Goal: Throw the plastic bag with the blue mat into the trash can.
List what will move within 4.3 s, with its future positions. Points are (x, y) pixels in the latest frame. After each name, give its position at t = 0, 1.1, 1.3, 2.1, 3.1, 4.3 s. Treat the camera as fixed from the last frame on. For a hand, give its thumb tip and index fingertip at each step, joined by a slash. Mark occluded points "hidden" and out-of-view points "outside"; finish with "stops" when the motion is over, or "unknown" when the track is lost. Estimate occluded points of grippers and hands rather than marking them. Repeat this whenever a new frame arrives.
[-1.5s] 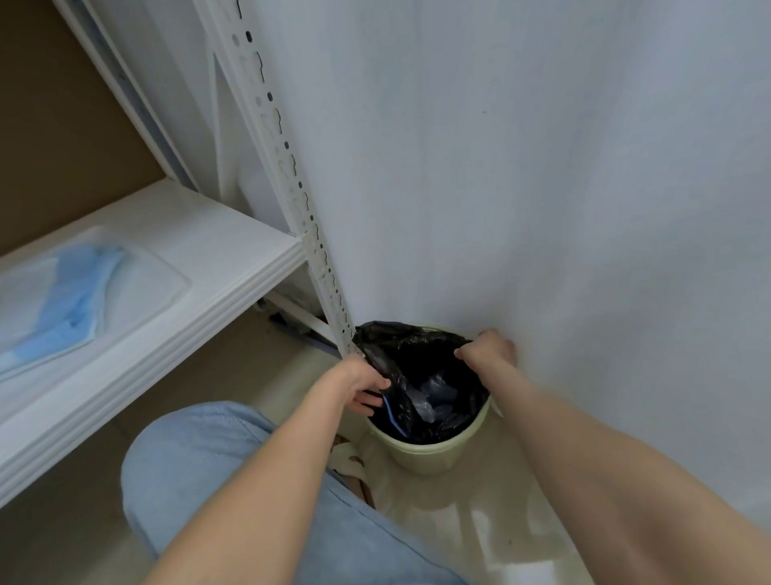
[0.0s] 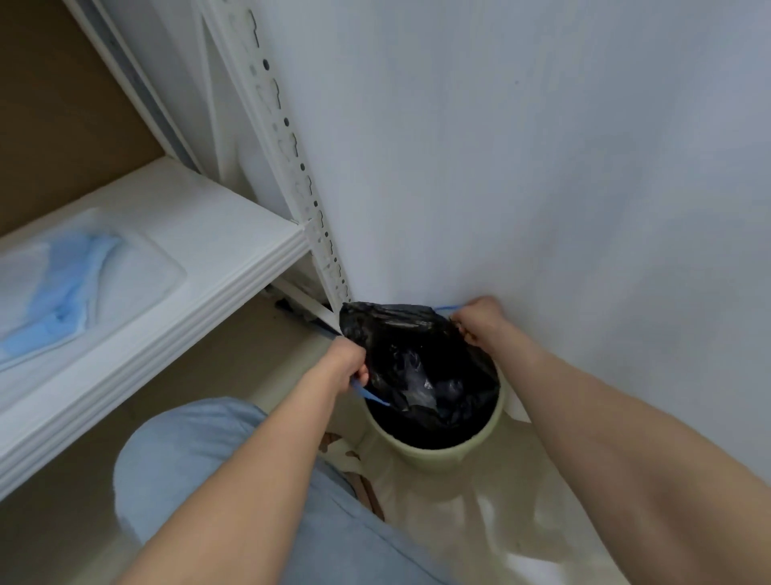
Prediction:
left hand: (356, 352)/(365, 353) (333, 361)/(337, 360) (305, 355)/(311, 354) (371, 321)/(373, 315) (350, 340)/(357, 357) (362, 304)/(371, 288)
right hand: (454, 326)/(455, 323) (484, 331)/(477, 329) (499, 317)/(500, 317) (447, 326)/(451, 317) (467, 328)/(466, 340) (421, 273)/(413, 266)

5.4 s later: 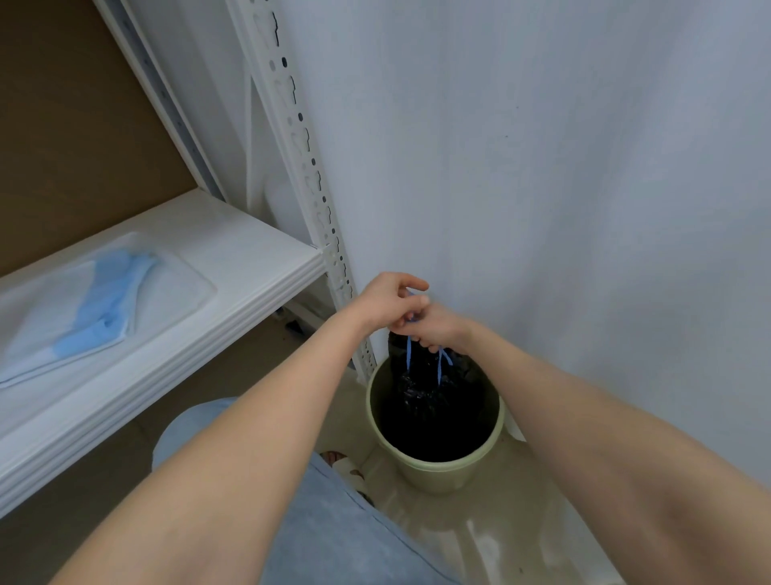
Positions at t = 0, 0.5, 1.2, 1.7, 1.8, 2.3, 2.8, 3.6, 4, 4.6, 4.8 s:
left hand: (422, 297)/(427, 286) (408, 321)/(408, 319) (413, 339)/(429, 320) (369, 340)/(369, 345) (355, 344)/(354, 348) (321, 356)/(328, 358) (366, 344)/(368, 342) (387, 352)/(403, 359) (384, 351)/(398, 358) (389, 361)/(393, 358) (404, 367)/(404, 360)
right hand: (391, 323)/(395, 324) (412, 302)/(415, 328) (422, 332)/(424, 325) (461, 348)/(459, 356) (476, 357)/(473, 361) (497, 369)/(499, 364) (463, 343)/(463, 342) (460, 358)/(461, 362) (466, 351)/(469, 357) (450, 348)/(455, 348) (427, 363)/(426, 362)

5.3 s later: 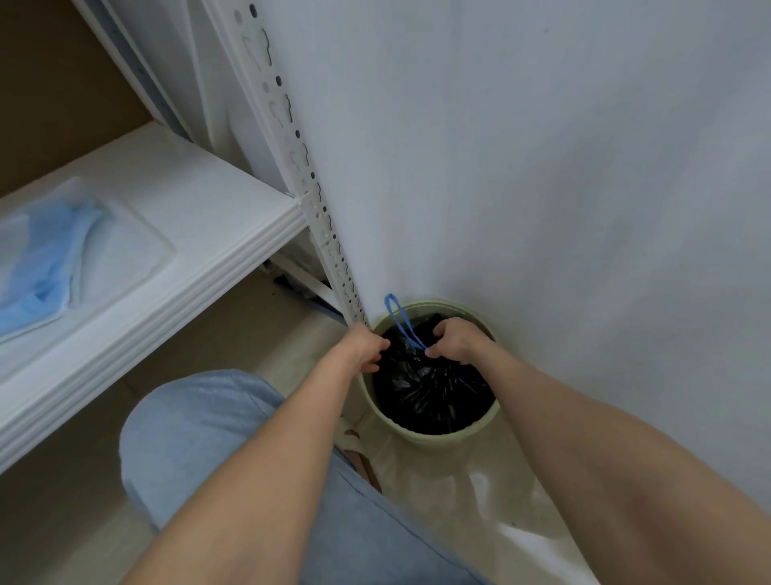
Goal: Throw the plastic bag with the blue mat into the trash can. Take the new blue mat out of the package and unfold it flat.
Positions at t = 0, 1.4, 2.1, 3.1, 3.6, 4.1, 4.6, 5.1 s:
black drawstring trash bag: (430, 384) (362, 420) hidden hidden hidden hidden hidden hidden
blue and white mat: (36, 265) (36, 265) (43, 278) (70, 277) (44, 272) outside (29, 310) (27, 297)
left hand: (385, 343)/(376, 340) (52, 264)/(51, 234) outside (14, 346)/outside outside outside outside outside
right hand: (427, 352)/(437, 334) (137, 239)/(95, 176) outside/(27, 233) (89, 246)/(110, 239) (26, 220)/(85, 246) (56, 225)/(44, 224) (88, 247)/(94, 234) (55, 218)/(63, 217)

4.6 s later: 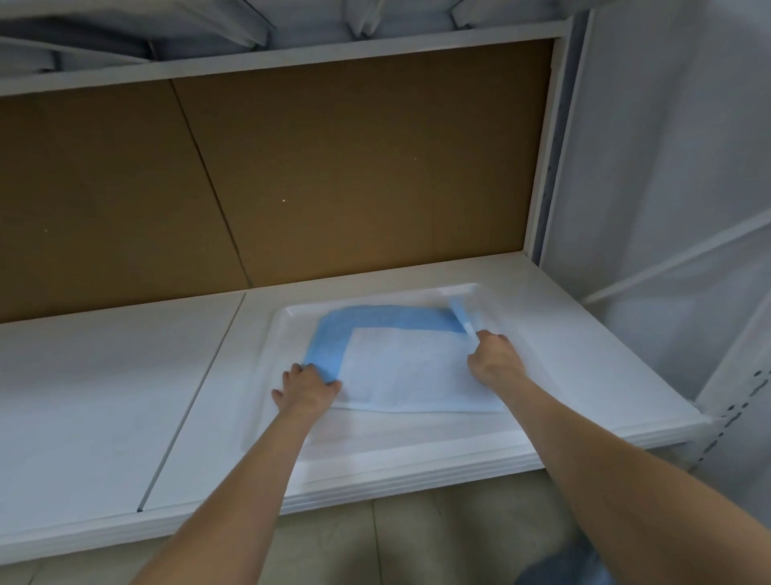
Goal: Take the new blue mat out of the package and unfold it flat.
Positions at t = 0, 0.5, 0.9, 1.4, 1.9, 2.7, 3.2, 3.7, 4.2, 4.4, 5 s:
blue and white mat: (400, 359) (404, 348) (392, 329) (394, 398) (393, 421) (403, 420) (394, 382) (384, 380) (383, 383) (383, 383) (390, 378)
left hand: (335, 378)/(313, 372) (335, 365)/(321, 344) (308, 305)/(312, 324) (268, 323)/(292, 351) (313, 406)/(304, 398) (327, 358)/(326, 357) (304, 347)/(301, 336) (311, 367)/(309, 374) (303, 360)/(303, 359) (320, 344)/(312, 353) (347, 348)/(327, 338)
right hand: (482, 352)/(482, 339) (477, 323)/(475, 320) (466, 321)/(453, 313) (462, 364)/(485, 395) (466, 351)/(490, 369) (475, 334)/(473, 338) (446, 310)/(446, 301) (384, 344)/(390, 344) (360, 347)/(375, 348) (350, 336)/(369, 348) (399, 335)/(397, 330)

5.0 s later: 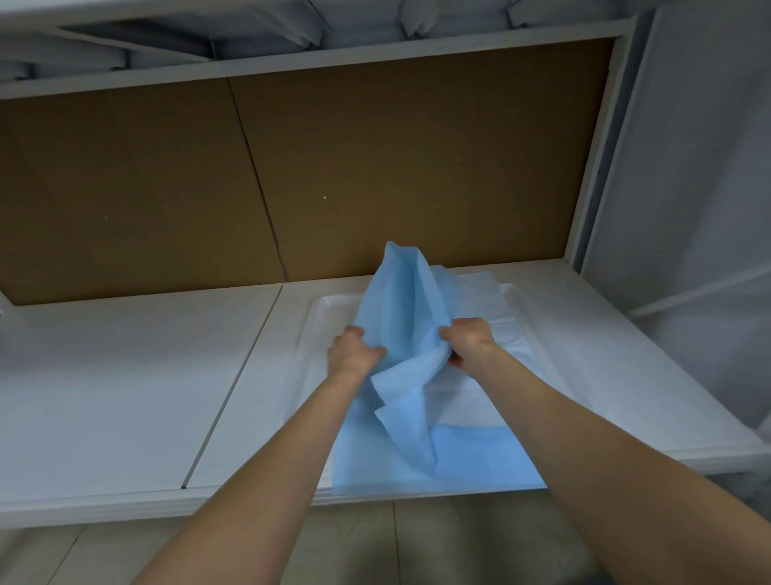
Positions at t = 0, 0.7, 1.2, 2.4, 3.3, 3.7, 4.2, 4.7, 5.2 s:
blue and white mat: (428, 380) (434, 386) (443, 383) (441, 385) (430, 357) (425, 365) (428, 366) (433, 386) (428, 386)
left hand: (385, 346)/(364, 336) (367, 328)/(375, 355) (388, 353)/(390, 360) (258, 348)/(255, 349) (263, 321)/(254, 289) (293, 368)/(275, 374) (260, 383)/(251, 387) (291, 343)/(267, 345) (302, 331)/(299, 342)
right hand: (437, 337)/(436, 331) (407, 319)/(410, 346) (396, 344)/(395, 358) (598, 334)/(595, 340) (598, 298)/(604, 282) (562, 342)/(587, 339) (593, 329)/(613, 319) (548, 312)/(562, 306) (550, 310)/(555, 309)

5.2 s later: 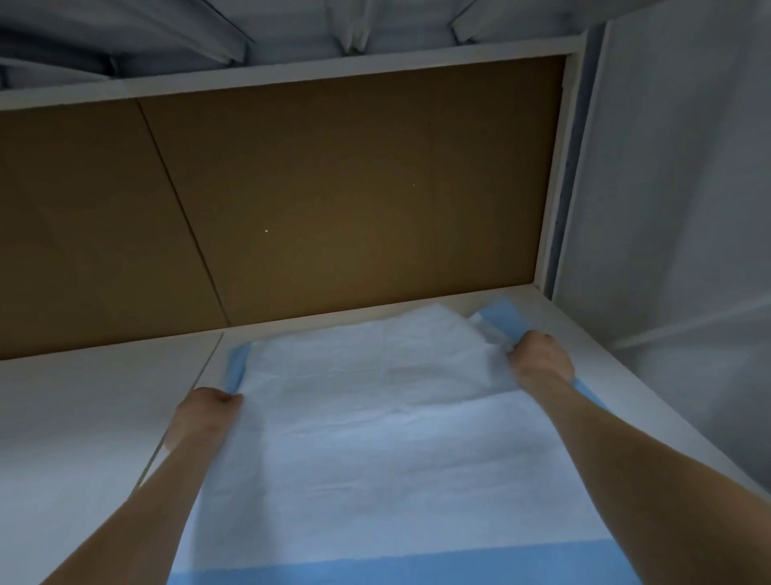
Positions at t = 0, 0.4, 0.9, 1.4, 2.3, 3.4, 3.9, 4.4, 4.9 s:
blue and white mat: (392, 452) (388, 434) (395, 433) (393, 447) (390, 453) (397, 449) (393, 464) stops
left hand: (235, 395)/(232, 407) (225, 365)/(215, 369) (246, 380)/(237, 387) (231, 396)/(222, 417) (233, 412)/(229, 393) (210, 464)/(189, 472) (187, 492)/(183, 495) (213, 492)/(202, 470) (197, 475)/(184, 480)
right hand: (524, 348)/(529, 346) (530, 315)/(534, 310) (505, 324)/(506, 324) (495, 327)/(521, 332) (521, 381)/(521, 365) (570, 422)/(573, 404) (572, 428)/(586, 408) (577, 438)/(574, 414) (580, 428)/(577, 405)

